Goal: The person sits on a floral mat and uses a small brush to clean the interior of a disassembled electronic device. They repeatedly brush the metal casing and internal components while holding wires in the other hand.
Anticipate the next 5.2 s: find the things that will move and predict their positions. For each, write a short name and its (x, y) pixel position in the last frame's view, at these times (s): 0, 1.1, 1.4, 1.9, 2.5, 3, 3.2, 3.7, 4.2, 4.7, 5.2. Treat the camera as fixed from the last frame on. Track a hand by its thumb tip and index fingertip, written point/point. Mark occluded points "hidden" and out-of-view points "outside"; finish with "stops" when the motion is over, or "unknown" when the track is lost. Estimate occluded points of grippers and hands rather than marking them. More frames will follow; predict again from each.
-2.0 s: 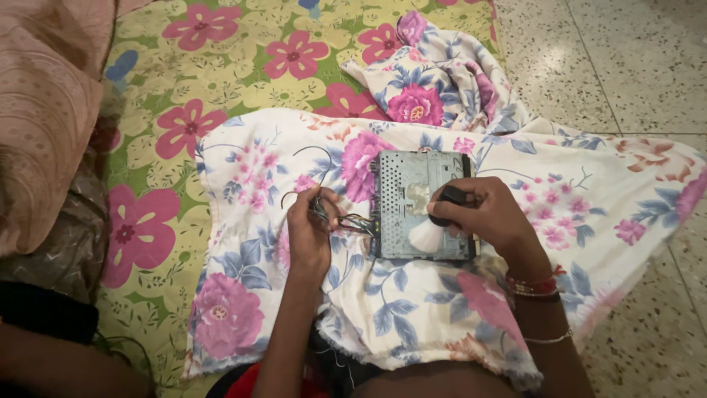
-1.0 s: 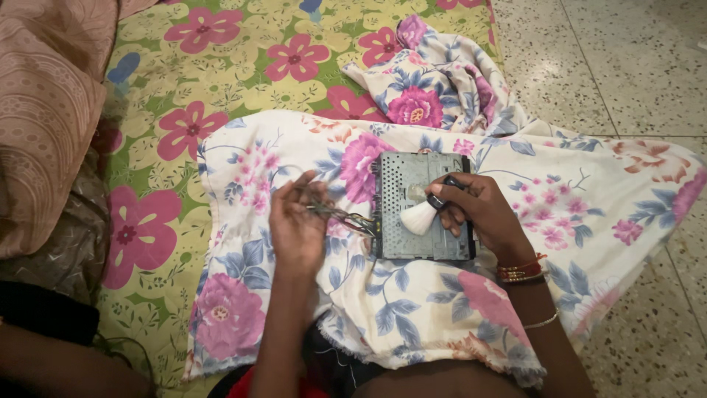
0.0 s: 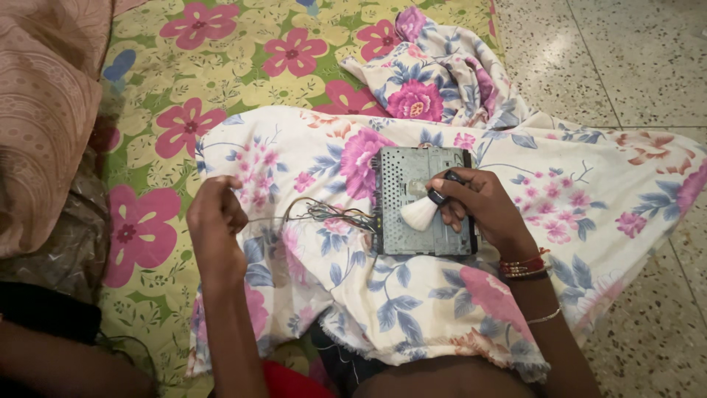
small brush with black handle and white bristles: (433, 199) (436, 196) (436, 197) (437, 197) (437, 196) (438, 195) (437, 195) (437, 195) (433, 178) (438, 179) (442, 177)
bundle of coloured wires: (329, 213) (341, 217) (341, 218) (341, 217) (342, 216) (344, 216) (345, 216) (357, 220) stops
left hand: (219, 183)/(237, 189) (347, 202)/(335, 220) (344, 200)/(335, 220) (343, 196)/(336, 214) (343, 194)/(338, 211) (343, 196)/(337, 213) (342, 195)/(337, 215) (358, 203)/(341, 231) (352, 199)/(345, 224) (356, 218)/(346, 224) (357, 227)/(342, 232)
right hand: (440, 184)/(430, 191) (443, 182)/(438, 195) (443, 182)/(439, 197) (443, 182)/(440, 197) (442, 180)/(442, 197) (443, 180)/(440, 196) (443, 181)/(441, 196) (443, 181)/(441, 197) (414, 185)/(427, 168) (426, 181)/(423, 178) (436, 173)/(425, 180)

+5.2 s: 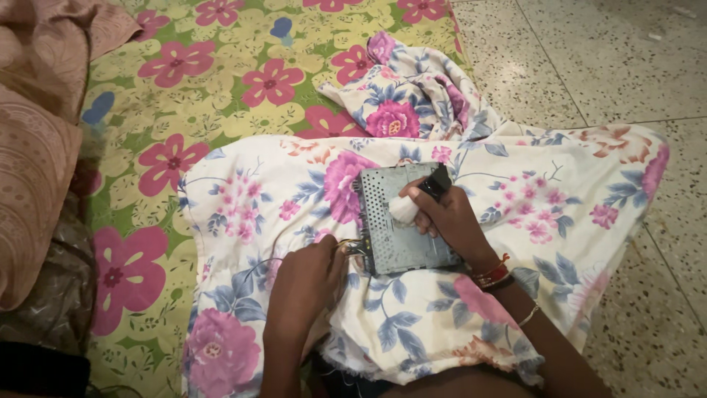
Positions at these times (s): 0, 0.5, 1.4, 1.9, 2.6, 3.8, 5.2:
small brush with black handle and white bristles: (420, 195) (421, 199) (429, 207) (374, 243) (365, 231) (411, 98) (358, 235)
grey metal car stereo unit: (409, 219) (409, 219) (409, 219) (409, 219) (419, 220) (682, 206) (424, 207)
bundle of coloured wires: (342, 245) (348, 243) (343, 241) (315, 261) (315, 261) outside (382, 216)
left hand: (344, 250)/(330, 257) (349, 240)/(341, 240) (335, 214)/(329, 220) (370, 221)/(385, 219) (400, 226)/(369, 210) (426, 106)/(418, 99) (385, 236)/(374, 225)
right hand: (414, 192)/(405, 198) (413, 195)/(404, 201) (422, 196)/(418, 216) (407, 279)/(392, 252) (439, 214)/(442, 204) (641, 209)/(635, 182) (455, 208)/(441, 190)

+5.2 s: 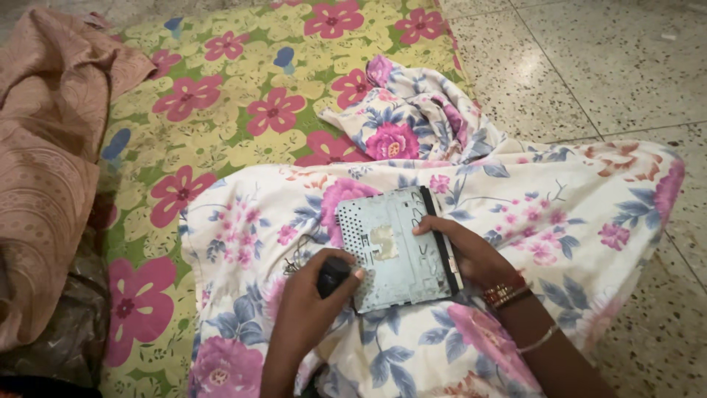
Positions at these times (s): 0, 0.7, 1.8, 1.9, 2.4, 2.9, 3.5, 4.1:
small brush with black handle and white bristles: (333, 276) (370, 283) (400, 230) (390, 214) (382, 281) (389, 313) (367, 268) (375, 241)
grey metal car stereo unit: (397, 249) (384, 265) stops
bundle of coloured wires: (297, 264) (297, 264) (321, 293) (322, 289) (316, 300) (314, 299) (312, 291) (312, 293)
left hand: (358, 277)/(350, 266) (379, 279)/(383, 261) (332, 298)/(323, 274) (339, 296)/(329, 282) (327, 314)/(315, 312) (318, 302)/(308, 306) (326, 283)/(319, 297) (318, 276)/(318, 270)
right hand: (432, 248)/(420, 228) (383, 308)/(379, 257) (399, 230)/(419, 207) (378, 217)/(404, 194) (375, 292)/(373, 275) (377, 334)/(376, 325) (355, 283)/(357, 268) (362, 255)/(371, 236)

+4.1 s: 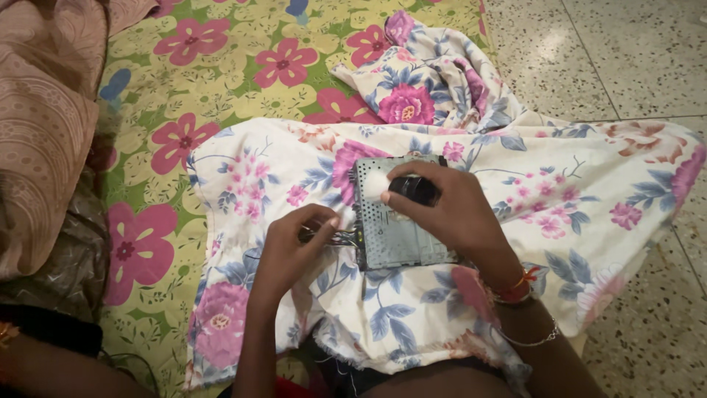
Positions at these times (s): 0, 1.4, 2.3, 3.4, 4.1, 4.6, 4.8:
small brush with black handle and white bristles: (399, 188) (397, 200) (395, 215) (400, 208) (402, 206) stops
bundle of coloured wires: (331, 237) (342, 239) (351, 235) (324, 245) (330, 236) (328, 240) (325, 242)
left hand: (333, 223)/(333, 218) (335, 243)/(339, 241) (345, 243)/(343, 239) (313, 267)/(307, 277) (321, 226)/(305, 244) (306, 242)/(298, 262) (301, 251)/(295, 262)
right hand: (385, 201)/(394, 183) (385, 211)/(387, 192) (386, 228)/(391, 209) (391, 211)/(395, 208) (396, 210)/(400, 205) stops

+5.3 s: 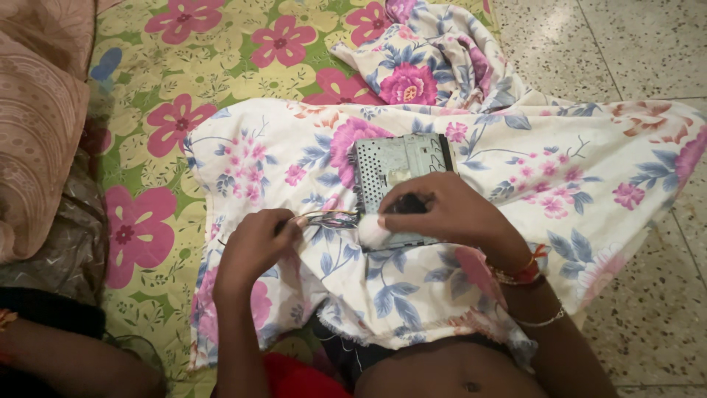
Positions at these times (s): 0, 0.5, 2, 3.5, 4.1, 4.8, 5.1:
small brush with black handle and white bristles: (392, 217) (398, 183) (404, 182) (396, 188) (399, 183) stops
left hand: (297, 223)/(294, 234) (287, 237)/(275, 237) (270, 220)/(269, 219) (274, 213)/(275, 208) (275, 219)/(281, 208) (264, 225)/(277, 208) (274, 236)/(280, 219)
right hand: (386, 220)/(385, 209) (394, 191)/(395, 182) (398, 189)/(401, 181) (392, 194)/(392, 185) (395, 190)/(394, 181) stops

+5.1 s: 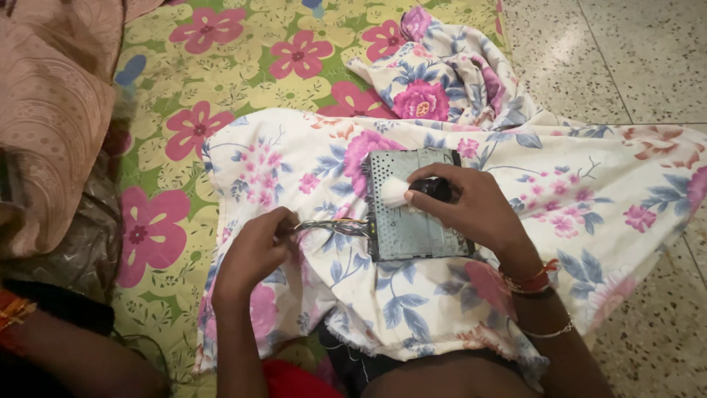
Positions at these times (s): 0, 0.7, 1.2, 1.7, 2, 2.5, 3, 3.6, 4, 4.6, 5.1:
left hand: (286, 244)/(293, 227) outside/(498, 352) outside/(496, 360) outside/(509, 364) (423, 329)/(431, 275) (309, 252)/(306, 213) (339, 240)/(338, 210) (340, 237)/(341, 215) (342, 237)/(339, 224) (338, 214)/(332, 228) (340, 217)/(340, 222)
right hand: (409, 199)/(409, 189) (403, 204)/(401, 193) (409, 208)/(408, 200) (411, 205)/(410, 196) (411, 203)/(408, 186) (420, 192)/(422, 170) (410, 192)/(411, 175) (420, 189)/(420, 173) (420, 190)/(420, 175) stops

